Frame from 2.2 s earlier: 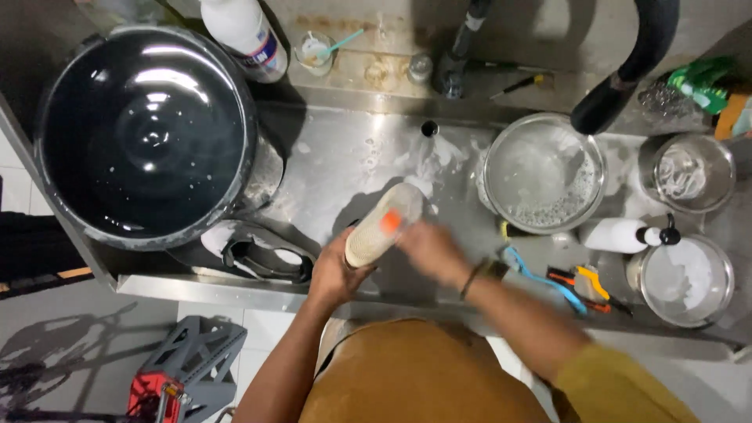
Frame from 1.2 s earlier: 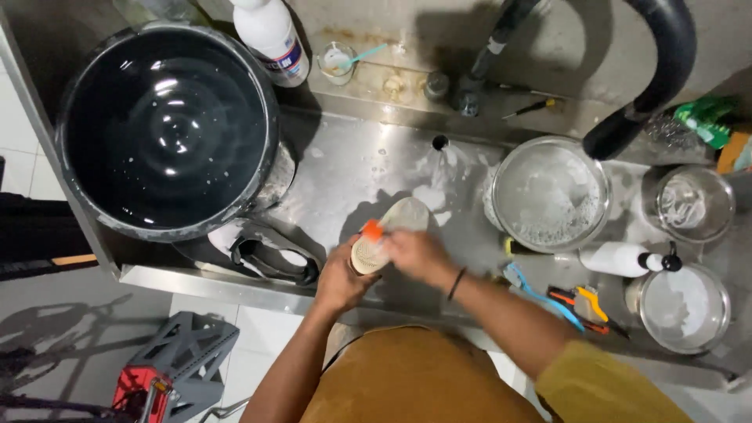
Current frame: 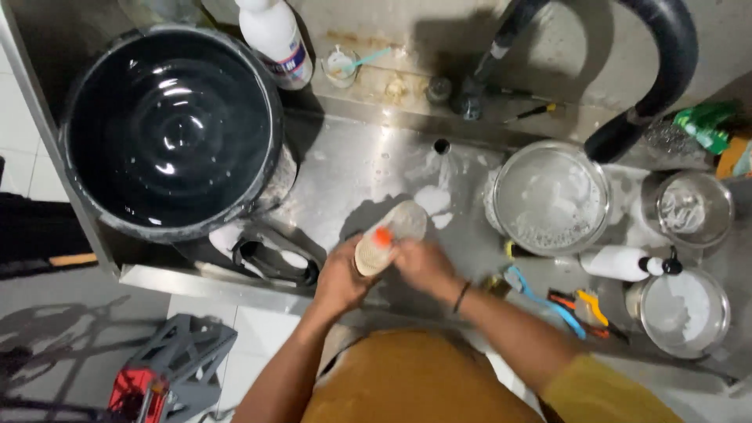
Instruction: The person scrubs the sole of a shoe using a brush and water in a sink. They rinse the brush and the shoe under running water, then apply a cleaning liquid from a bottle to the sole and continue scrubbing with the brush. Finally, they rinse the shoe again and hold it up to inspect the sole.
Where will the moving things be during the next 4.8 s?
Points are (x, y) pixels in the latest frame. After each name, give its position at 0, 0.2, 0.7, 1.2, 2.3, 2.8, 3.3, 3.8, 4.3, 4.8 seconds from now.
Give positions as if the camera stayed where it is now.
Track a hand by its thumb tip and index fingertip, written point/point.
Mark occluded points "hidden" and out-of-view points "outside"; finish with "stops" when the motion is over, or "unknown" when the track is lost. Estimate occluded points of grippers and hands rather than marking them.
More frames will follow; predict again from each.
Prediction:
white sneaker with beige sole: (389, 237) (387, 229) (390, 241) (391, 238) (389, 238) (387, 222) (390, 218) (381, 219) (384, 217) (376, 229)
orange and black scrub brush: (387, 240) (413, 207) (424, 221) (383, 239) (424, 213) (533, 193) (433, 212) (385, 217) (394, 199) (399, 219)
left hand: (384, 270)/(372, 236) (386, 269)/(372, 239) (381, 275)/(368, 240) (389, 268)/(372, 234) (378, 274)/(360, 237) (373, 257)/(353, 220) (383, 245)/(363, 211) (388, 242)/(370, 207) (387, 244)/(371, 207) (374, 249)/(356, 211)
right hand: (397, 240)/(409, 253) (416, 224)/(424, 239) (418, 230)/(428, 243) (400, 237)/(406, 246) (418, 224)/(427, 235) (526, 199)/(537, 210) (425, 215)/(433, 215) (401, 204)/(411, 225) (410, 199)/(420, 217) (404, 213)/(415, 227)

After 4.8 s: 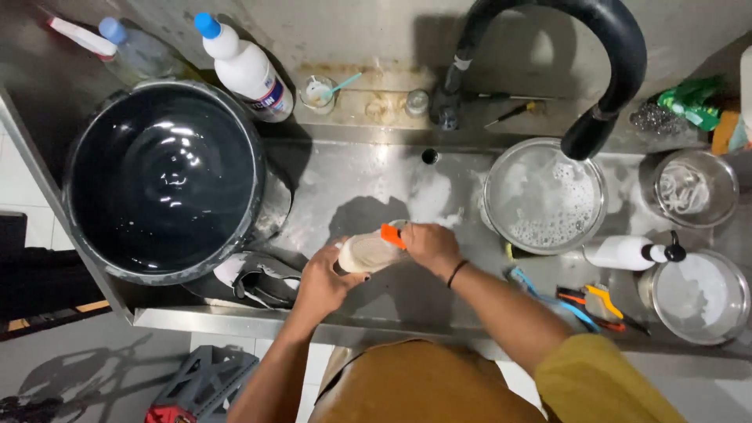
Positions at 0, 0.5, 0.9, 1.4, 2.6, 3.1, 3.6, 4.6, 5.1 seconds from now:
white sneaker with beige sole: (371, 250) (375, 248) (384, 256) (385, 248) (387, 247) (400, 244) (384, 243) (357, 263) (356, 268)
orange and black scrub brush: (395, 236) (384, 236) (419, 235) (511, 204) (405, 263) (437, 240) (425, 247) (381, 235) (373, 241)
left hand: (371, 271)/(350, 235) (381, 277)/(364, 241) (378, 278)/(359, 243) (376, 273)/(357, 230) (364, 274)/(352, 228) (370, 237)/(362, 208) (390, 265)/(360, 240) (338, 282)/(329, 266) (334, 276)/(324, 261)
right hand: (398, 229)/(412, 242) (401, 236)/(410, 246) (420, 235)/(426, 238) (511, 217)/(521, 218) (402, 266)/(413, 263) (437, 235)/(437, 247) (426, 232)/(413, 238) (390, 243)/(393, 243) (400, 235)/(400, 232)

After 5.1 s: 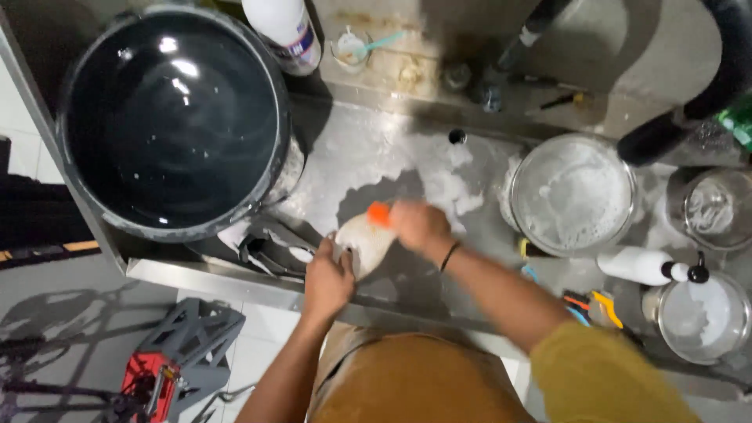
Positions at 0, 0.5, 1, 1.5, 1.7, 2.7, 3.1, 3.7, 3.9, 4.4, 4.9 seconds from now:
white sneaker with beige sole: (365, 242) (371, 237) (364, 235) (359, 240) (361, 233) (357, 231) (369, 243) (375, 236) (375, 254) (376, 232) (373, 224)
orange and black scrub brush: (382, 215) (411, 192) (396, 205) (394, 211) (428, 193) (398, 206) (416, 197) (416, 193) (369, 236) (409, 189) (407, 192)
left hand: (342, 247)/(332, 230) (344, 259)/(331, 242) (341, 258)/(329, 239) (333, 259)/(321, 242) (328, 257)/(318, 244) (324, 251)/(316, 245) (336, 259)/(325, 246) (348, 261)/(333, 241) (354, 262)/(338, 244) (357, 259)/(341, 241) (346, 256)/(333, 241)
right hand: (411, 213)/(411, 210) (422, 192)/(425, 204) (415, 200)/(424, 211) (403, 223)/(411, 223) (434, 196)/(441, 212) (411, 217)/(417, 226) (417, 194)/(423, 199) (417, 202)/(419, 204) (392, 226)/(397, 224) (414, 208)/(421, 208) (414, 212)/(417, 214)

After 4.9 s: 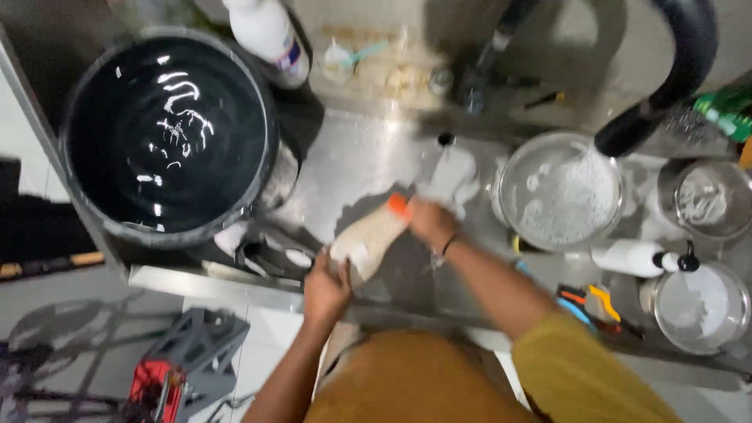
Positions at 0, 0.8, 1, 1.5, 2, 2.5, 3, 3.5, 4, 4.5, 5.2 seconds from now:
white sneaker with beige sole: (369, 240) (372, 250) (372, 257) (377, 259) (372, 251) (372, 246) (374, 249) (356, 265) (357, 256) (375, 256) (377, 252)
orange and black scrub brush: (402, 208) (397, 227) (381, 233) (415, 218) (384, 232) (394, 231) (417, 218) (384, 234) (530, 203) (414, 218) (422, 217)
left hand: (343, 272)/(330, 258) (373, 293)/(349, 239) (376, 286)/(346, 237) (371, 293)/(343, 244) (377, 291)/(344, 245) (376, 283)/(345, 240) (368, 286)/(338, 241) (351, 293)/(324, 250) (336, 270)/(317, 250) (366, 276)/(343, 255) (365, 272)/(342, 251)
right hand: (409, 228)/(413, 230) (407, 237)/(412, 242) (406, 233)/(410, 235) (414, 217)/(419, 221) (400, 234)/(407, 238) (412, 235)/(418, 242) (425, 227)/(430, 228) (406, 222)/(409, 223) (521, 208)/(531, 215) (413, 232)/(422, 247) (420, 228)/(425, 245)

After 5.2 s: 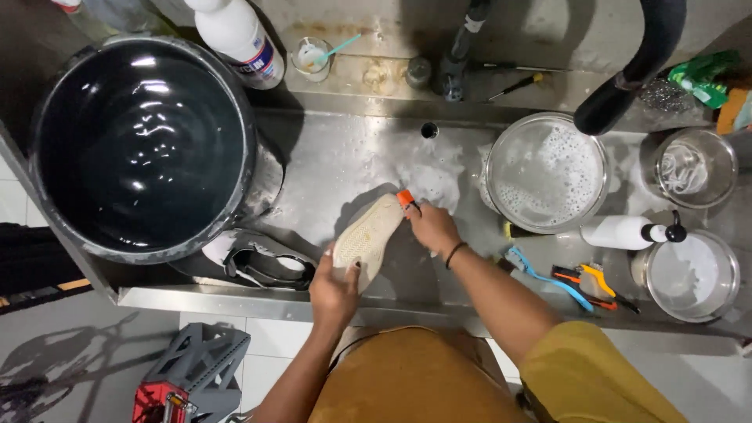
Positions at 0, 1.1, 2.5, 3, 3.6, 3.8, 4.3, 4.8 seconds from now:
orange and black scrub brush: (409, 202) (369, 218) (377, 247) (399, 225) (418, 209) (410, 216) (496, 179) (404, 229)
left hand: (356, 262)/(332, 243) (356, 261)/(332, 242) (336, 269)/(333, 257) (342, 283)/(325, 276) (338, 278)/(329, 277) (337, 280)/(328, 281) (402, 248)/(390, 199) (389, 260)/(373, 214)
right hand: (408, 214)/(414, 230) (370, 229)/(385, 243) (397, 236)/(403, 245) (411, 224)/(417, 238) (426, 218)/(435, 231) (426, 223)/(432, 223) (508, 186)/(509, 201) (417, 220)/(437, 227)

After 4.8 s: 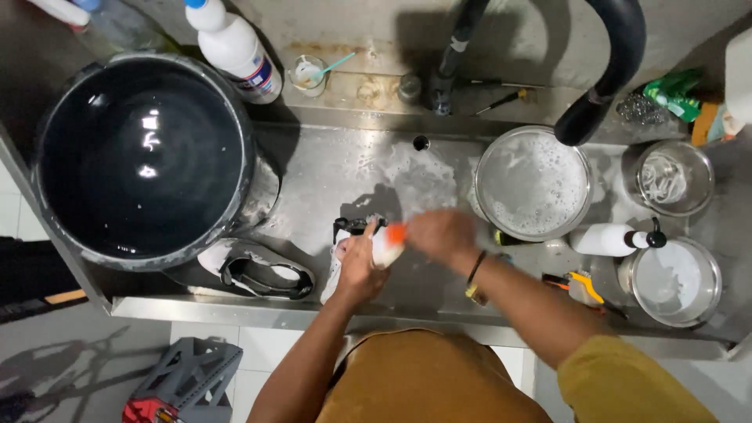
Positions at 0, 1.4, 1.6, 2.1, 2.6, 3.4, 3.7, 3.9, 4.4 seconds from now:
white sneaker with beige sole: (362, 249) (367, 236) (366, 234) (367, 239) (366, 240) (363, 223) (384, 220) (380, 223) (372, 230)
orange and black scrub brush: (399, 234) (409, 199) (405, 205) (400, 184) (398, 215) (509, 173) (462, 198) (418, 214) (395, 257)
left hand: (385, 265)/(369, 220) (399, 246)/(376, 191) (401, 249)/(378, 196) (399, 244)/(378, 198) (399, 244)/(377, 199) (398, 226)/(376, 191) (398, 245)/(384, 191) (394, 257)/(385, 204) (399, 266)/(384, 215)
right hand: (412, 225)/(432, 232) (411, 205)/(421, 220) (409, 214)/(419, 227) (393, 193)/(405, 210) (400, 210)/(409, 230) (508, 182)/(515, 191) (475, 190)/(485, 201) (433, 208)/(445, 220) (407, 227)/(426, 236)

